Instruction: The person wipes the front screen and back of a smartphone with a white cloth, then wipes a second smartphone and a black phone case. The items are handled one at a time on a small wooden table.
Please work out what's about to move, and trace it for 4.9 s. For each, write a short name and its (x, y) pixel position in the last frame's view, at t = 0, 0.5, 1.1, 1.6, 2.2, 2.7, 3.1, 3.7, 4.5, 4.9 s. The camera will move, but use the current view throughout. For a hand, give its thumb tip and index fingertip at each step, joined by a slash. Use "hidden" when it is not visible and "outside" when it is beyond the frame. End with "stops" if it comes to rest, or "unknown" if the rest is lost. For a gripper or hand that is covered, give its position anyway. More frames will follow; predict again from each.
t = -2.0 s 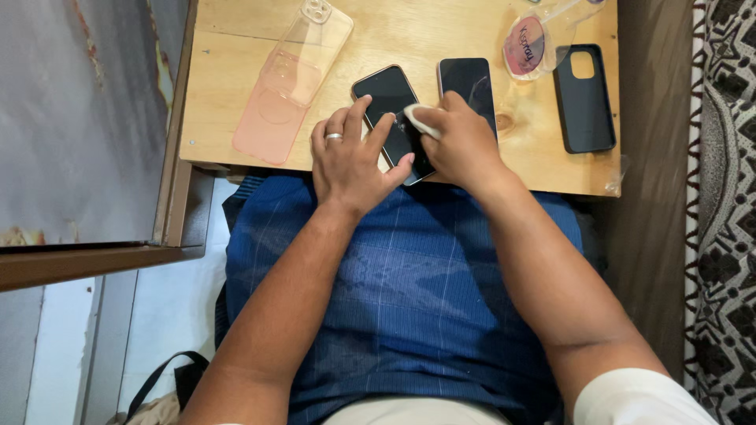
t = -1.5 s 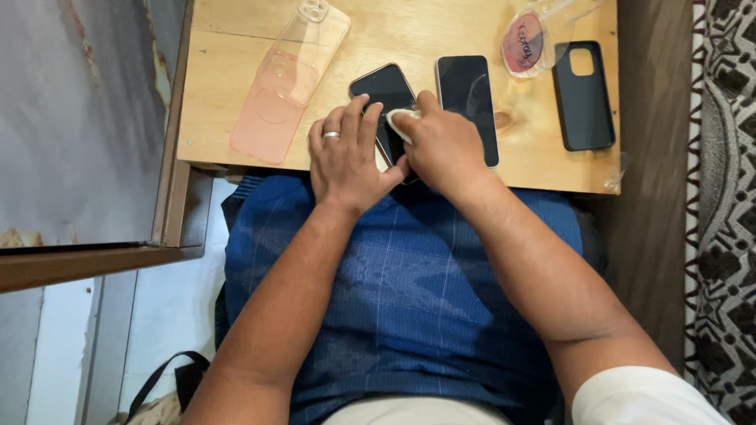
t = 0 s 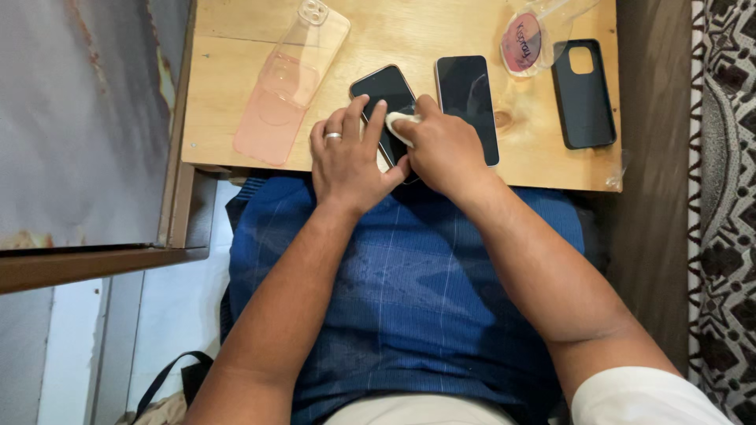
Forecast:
white cloth: (399, 125) (419, 152) (433, 163) (437, 155) (398, 94) (391, 96) (397, 122) (400, 121) (442, 131) (449, 140)
left hand: (407, 162)/(382, 105) (407, 161)/(393, 118) (414, 167)/(404, 119) (415, 168)/(388, 110) (413, 168)/(379, 99) (413, 169)/(369, 94) (415, 169)/(375, 98) (411, 171)/(381, 108) (413, 169)/(393, 113) (413, 168)/(397, 119)
right hand: (410, 147)/(393, 126) (426, 166)/(412, 151) (442, 178)/(425, 163) (443, 175)/(432, 156) (411, 108)/(396, 98) (403, 108)/(391, 104) (411, 136)/(390, 126) (414, 136)/(392, 119) (447, 115)/(422, 108) (439, 134)/(427, 123)

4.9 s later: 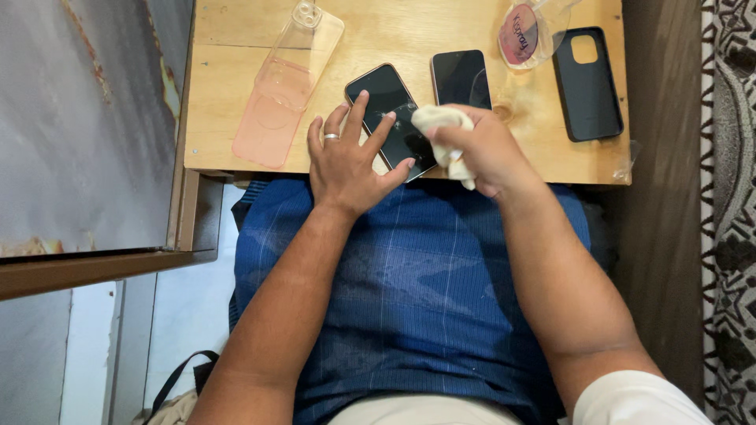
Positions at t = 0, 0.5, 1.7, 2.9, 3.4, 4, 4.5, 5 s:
white cloth: (444, 137) (443, 142) (431, 159) stops
left hand: (409, 166)/(391, 117) (414, 162)/(386, 102) (419, 157)/(402, 113) (393, 136)/(390, 121) (395, 139)/(391, 122) (399, 135)/(392, 115) (386, 132)/(385, 124) (378, 134)/(388, 121)
right hand: (433, 131)/(422, 120) (437, 137)/(425, 122) (426, 168)/(424, 149) (420, 170)/(420, 151) stops

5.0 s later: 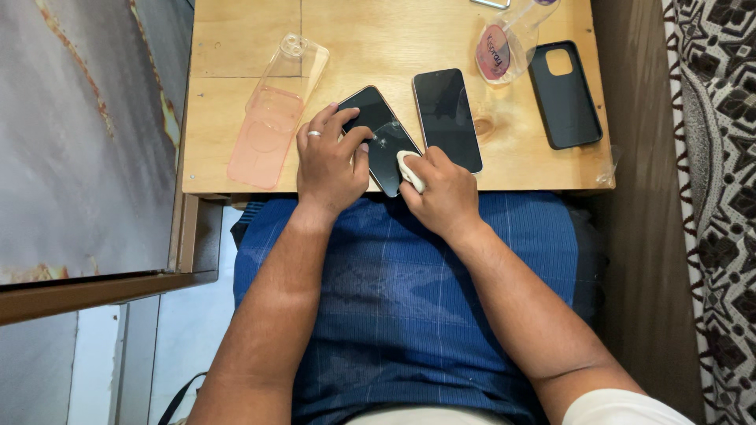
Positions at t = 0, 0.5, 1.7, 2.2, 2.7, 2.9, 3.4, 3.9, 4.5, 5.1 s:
white cloth: (410, 169) (410, 169) (370, 108) (380, 147) (420, 203) (423, 151) (382, 174) (426, 222) (417, 192) (380, 112)
left hand: (362, 149)/(370, 136) (365, 149)/(372, 137) (362, 149)/(347, 95) (353, 148)/(342, 92) (351, 145)/(349, 105) (351, 144)/(348, 103) (345, 134)/(340, 94) (370, 144)/(352, 96) (388, 156)/(355, 94) (396, 174)/(355, 88)
right hand: (404, 182)/(404, 163) (405, 181)/(405, 165) (383, 118)/(360, 107) (401, 162)/(373, 149) (435, 204)/(407, 197) (433, 161)/(411, 144) (400, 185)/(373, 178) (434, 233)/(414, 222) (421, 204)/(408, 189) (393, 128)/(379, 116)

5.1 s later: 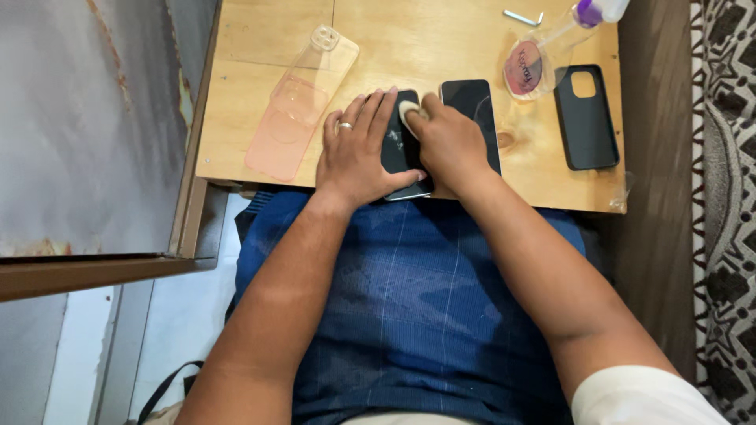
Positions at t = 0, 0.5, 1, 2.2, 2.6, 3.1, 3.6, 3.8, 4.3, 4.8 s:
white cloth: (410, 116) (426, 186) (444, 197) (406, 211) (417, 220) (401, 226) (412, 232) stops
left hand: (421, 179)/(392, 89) (411, 150)/(387, 90) (407, 149)/(390, 97) (401, 146)/(388, 101) (401, 144)/(388, 103) (401, 144)/(388, 105) (403, 144)/(389, 96) (407, 143)/(385, 94) (399, 135)/(365, 91) (373, 120)/(371, 102)
right hand: (422, 133)/(408, 120) (441, 203)/(424, 189) (441, 208)/(440, 187) (406, 231)/(402, 202) (419, 233)/(414, 209) (404, 246)/(395, 221) (397, 235)/(401, 238) (404, 209)/(401, 234) (407, 208)/(397, 224) (406, 210)/(400, 230)

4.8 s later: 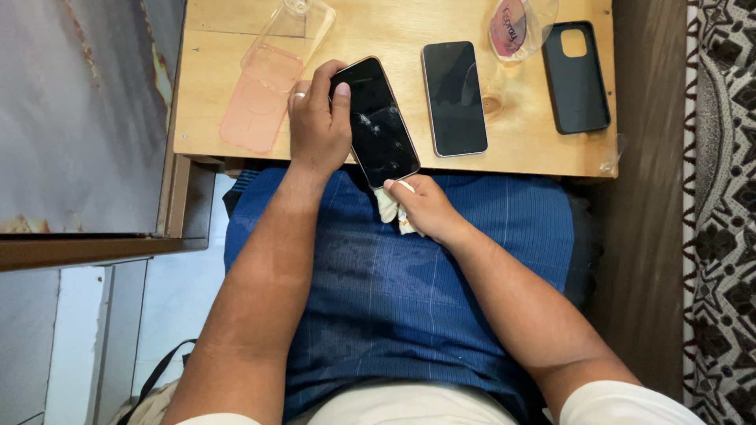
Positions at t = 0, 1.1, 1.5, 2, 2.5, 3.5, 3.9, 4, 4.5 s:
smartphone with silver back in a clear case: (374, 123) (377, 130) (377, 130) (384, 141) (389, 152) (384, 167) stops
white cloth: (395, 209) (401, 210) (402, 210) (421, 223) (422, 171) (403, 149) (398, 139) (409, 156) (407, 160)
left hand: (345, 87)/(343, 68) (349, 98)/(347, 75) (370, 109)/(346, 77) (373, 116)/(349, 88) (384, 129)/(365, 101) (379, 146)/(379, 110) (378, 141)/(376, 110) stops
right hand: (389, 183)/(384, 203) (404, 162)/(382, 175) (402, 164)/(382, 176) (400, 209)/(401, 218) (413, 179)/(416, 159) (399, 163)/(399, 133) (399, 155)/(395, 132) (408, 171)/(406, 150) (403, 175)/(405, 149)

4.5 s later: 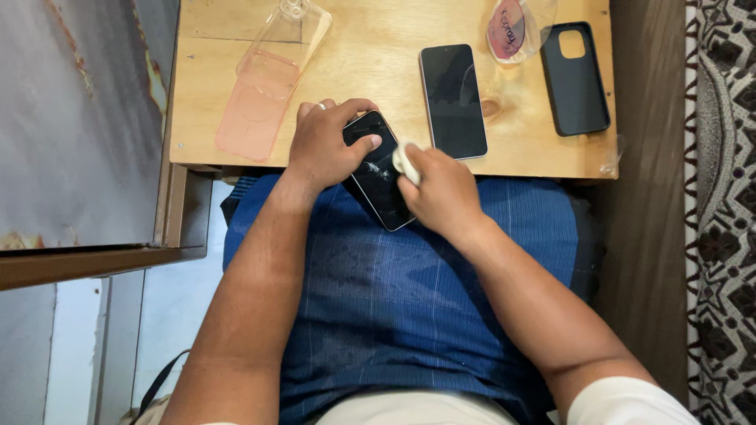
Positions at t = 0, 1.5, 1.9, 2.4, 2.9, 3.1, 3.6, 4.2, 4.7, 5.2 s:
smartphone with silver back in a clear case: (383, 170) (327, 135) (305, 127) (314, 144) (321, 143) (322, 144) (320, 144) (321, 146) (337, 142) (380, 134)
white cloth: (406, 162) (389, 194) (394, 197) (397, 194) (326, 143) (302, 192) (328, 160) (347, 134) (415, 228) (415, 220)
left hand: (376, 142)/(374, 113) (286, 92)/(298, 69) (283, 65)/(312, 64) (286, 76)/(349, 69) (287, 69)/(361, 59) (287, 69)/(361, 61) (283, 69)/(354, 53) (289, 67)/(362, 61) (298, 70)/(343, 82) (351, 86)/(360, 77)
right hand: (402, 177)/(403, 151) (391, 217)/(388, 192) (393, 213)/(388, 190) (392, 206)/(389, 184) (328, 171)/(319, 142) (315, 207)/(301, 187) (331, 188)/(326, 154) (351, 161)/(352, 136) (418, 234)/(396, 230) (405, 199)/(400, 213)

